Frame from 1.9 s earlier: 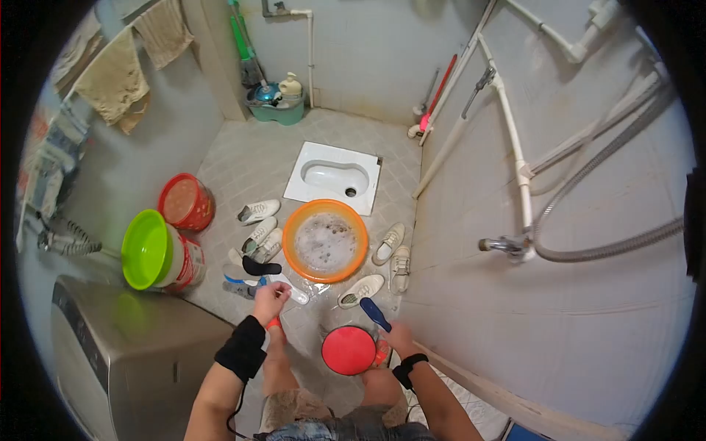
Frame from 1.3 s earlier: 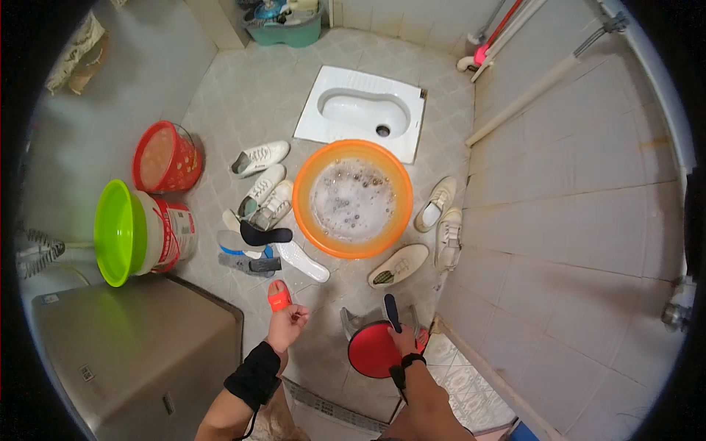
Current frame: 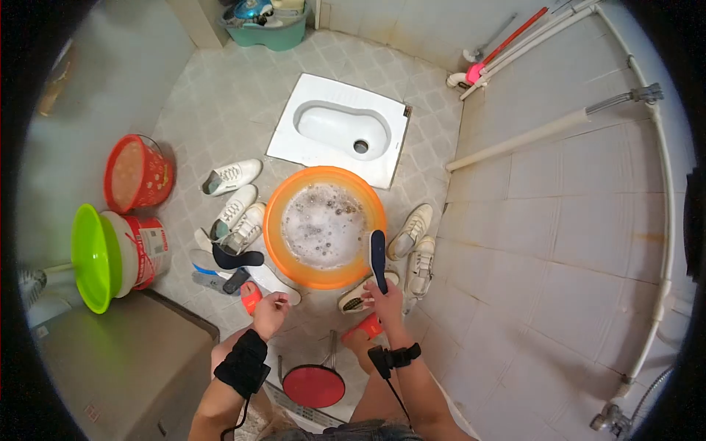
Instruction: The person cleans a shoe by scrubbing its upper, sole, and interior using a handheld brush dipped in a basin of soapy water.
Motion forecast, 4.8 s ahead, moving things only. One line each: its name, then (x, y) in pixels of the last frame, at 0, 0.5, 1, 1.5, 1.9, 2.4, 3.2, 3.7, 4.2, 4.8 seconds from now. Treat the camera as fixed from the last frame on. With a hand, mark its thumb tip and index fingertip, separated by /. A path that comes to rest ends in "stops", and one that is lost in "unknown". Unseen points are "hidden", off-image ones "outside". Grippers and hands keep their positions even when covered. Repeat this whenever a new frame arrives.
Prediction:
blue scrub brush: (378, 258) (360, 232) (340, 243) (350, 266) (370, 286) (387, 274) (367, 256) (369, 251) (365, 259) (322, 272)
white sneaker with straps: (247, 228) (247, 228) (247, 228) (247, 228) (247, 228) (247, 228) (247, 228) (249, 226) (251, 220) (331, 253)
left hand: (287, 305)/(287, 300) (304, 267)/(302, 258) (299, 270)/(295, 261) (285, 273)/(281, 263) (282, 276)/(277, 266) (308, 294)/(307, 271) (261, 236)/(250, 239) (244, 232)/(243, 232) (231, 225)/(243, 216) (295, 251)/(322, 250)
right hand: (370, 282)/(371, 284) (355, 253)/(358, 252) (339, 265)/(343, 265) (347, 292)/(349, 286) (364, 308)/(365, 301) (379, 300)/(381, 293) (363, 282)/(366, 276) (366, 277)/(370, 273) (363, 285)/(367, 283) (326, 293)/(338, 291)

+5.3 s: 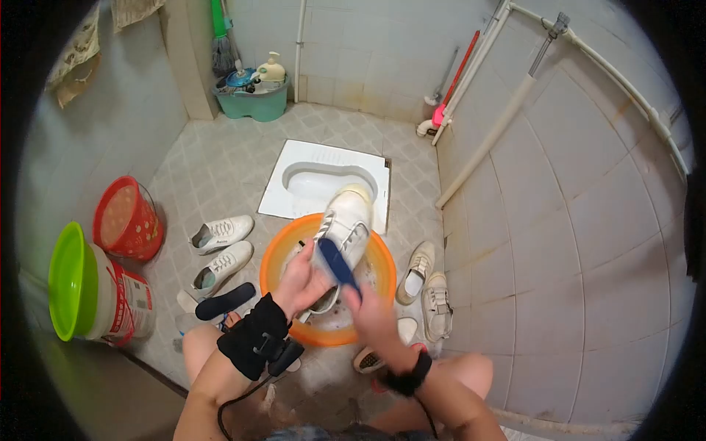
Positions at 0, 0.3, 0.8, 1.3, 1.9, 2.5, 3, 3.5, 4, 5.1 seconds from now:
blue scrub brush: (336, 266) (337, 269) (334, 280) (378, 237) (359, 256) (351, 249) (359, 256) (361, 256) (375, 232) (353, 272)
white sneaker with straps: (342, 240) (342, 238) (342, 244) (348, 241) (342, 246) (341, 245) (349, 243) (358, 243) (358, 261) (351, 258)
left hand: (311, 236)/(341, 236) (311, 238)/(343, 239) (315, 237)/(345, 239) (324, 242)/(355, 243) (325, 246)/(355, 252) (332, 245)/(354, 253) (341, 250)/(358, 257) (357, 269)/(356, 253) (356, 287)/(359, 277) (349, 282)/(353, 272)
right hand: (345, 287)/(359, 292) (346, 294)/(363, 291) (345, 301)/(360, 301) (367, 272)/(379, 277) (363, 280)/(378, 281) (352, 278)/(364, 285) (355, 281)/(362, 290) (367, 280)/(374, 292) (376, 256)/(384, 268) (356, 292)/(369, 294)

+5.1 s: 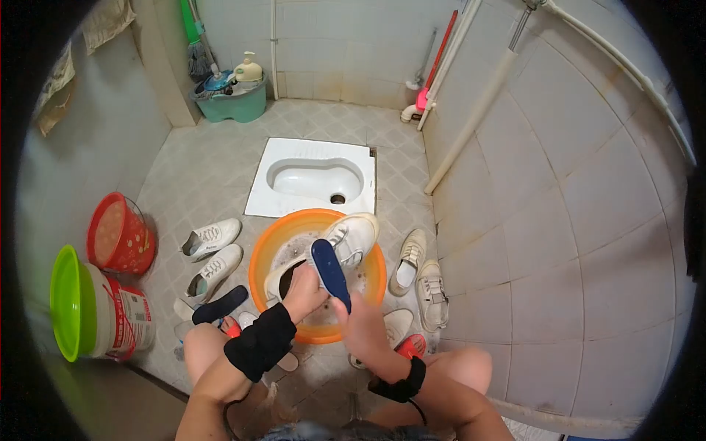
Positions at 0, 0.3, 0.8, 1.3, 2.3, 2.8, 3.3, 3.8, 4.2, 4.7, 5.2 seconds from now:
blue scrub brush: (330, 271) (332, 272) (346, 247) (337, 261) (353, 265) (349, 261) (345, 277) (342, 273) (352, 269) (345, 256) (344, 253)
white sneaker with straps: (330, 256) (331, 250) (330, 256) (334, 254) (338, 254) (347, 272) (337, 257) (334, 253) (340, 261) (336, 257) (333, 264)
left hand: (329, 280)/(332, 270) (331, 274)/(330, 255) (333, 283)/(333, 255) (336, 281)/(338, 257) (344, 283)/(345, 260) (342, 303)/(346, 286) (339, 283)/(344, 260) (337, 276)/(342, 254) (343, 290)/(342, 277) (335, 283)/(331, 263) (335, 292)/(329, 271)
right hand: (334, 291)/(349, 293) (340, 290)/(351, 293) (350, 275)/(361, 282) (338, 287)/(348, 294) (359, 292)/(366, 302) (359, 287)/(366, 298) (353, 304)/(362, 312) (347, 301)/(357, 308) (358, 295)/(366, 305) (349, 281)/(358, 290) (348, 274)/(352, 287)

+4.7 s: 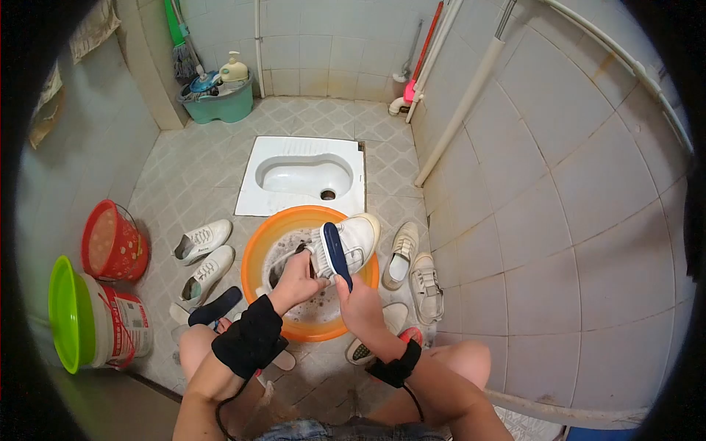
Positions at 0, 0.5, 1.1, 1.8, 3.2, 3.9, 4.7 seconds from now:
blue scrub brush: (334, 252) (333, 250) (327, 274) (327, 237) (358, 224) (340, 233) (338, 250)
white sneaker with straps: (325, 254) (322, 261) (306, 248) (327, 279) (313, 268) (309, 270) (301, 259)
left hand: (326, 280)/(321, 260) (326, 289)/(319, 268) (315, 268)/(309, 255) (330, 298)/(328, 283) (316, 292)/(310, 272) (311, 292)/(306, 273) (295, 272)/(297, 243)
right hand: (338, 278)/(349, 286) (337, 270)/(343, 284) (332, 300)/(341, 310) (332, 257)/(342, 272) (364, 243)/(359, 264) (345, 252)/(357, 261) (343, 278)/(354, 286)

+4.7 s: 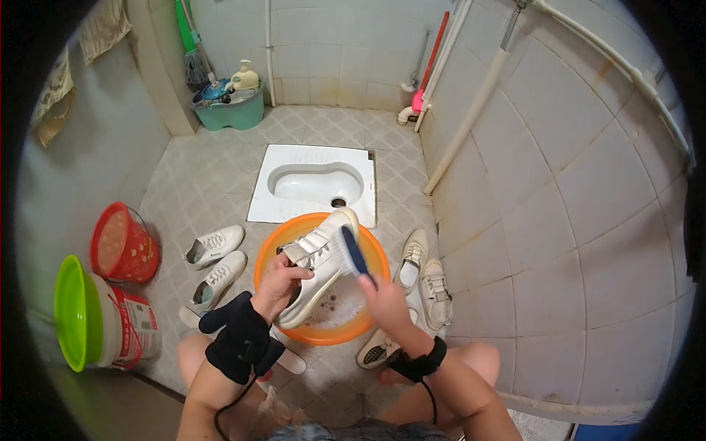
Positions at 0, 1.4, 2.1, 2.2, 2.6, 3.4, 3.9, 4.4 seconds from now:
blue scrub brush: (353, 254) (356, 277) (367, 269) (373, 252) (365, 261) (368, 245) stops
white sneaker with straps: (318, 262) (297, 247) (312, 239) (317, 234) (314, 236) (329, 255) stops
left hand: (312, 275)/(314, 247) (300, 256)/(304, 245) (309, 255)/(309, 231) (313, 258)/(312, 234) (315, 249)/(312, 226) (336, 267)/(338, 251) (335, 265)/(337, 245) (346, 270)/(349, 252)
right hand: (359, 281)/(368, 289) (363, 299)/(378, 303) (372, 292)/(386, 295) (373, 280)/(387, 285) (372, 288)/(385, 288) (371, 274)/(386, 277) stops

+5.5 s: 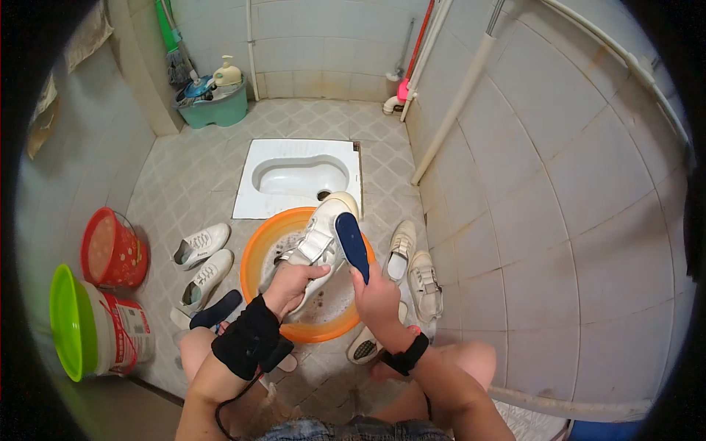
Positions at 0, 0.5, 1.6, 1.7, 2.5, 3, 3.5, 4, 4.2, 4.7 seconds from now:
blue scrub brush: (352, 244) (384, 214) (337, 248) (338, 248) (346, 242) (316, 273) (346, 245) (365, 235) (364, 246) (361, 238)
white sneaker with straps: (316, 250) (331, 268) (284, 261) (280, 260) (279, 258) (277, 254) (281, 260) (292, 266) stops
left hand: (325, 266)/(326, 247) (331, 285)/(333, 257) (315, 281)/(315, 269) (316, 279)/(316, 266) (314, 281)/(314, 271) (305, 288)/(304, 281) (313, 283)/(312, 277) (312, 296)/(319, 282) (311, 302)/(319, 287) (306, 298)/(311, 281)
right hand: (353, 270)/(367, 276) (384, 238)/(385, 254) (344, 275)/(360, 279) (346, 271)/(362, 275) (349, 273)/(367, 277) (331, 297)/(348, 293) (352, 271)/(368, 272) (357, 257)/(361, 266) (360, 261)/(356, 262) (350, 273)/(353, 264)

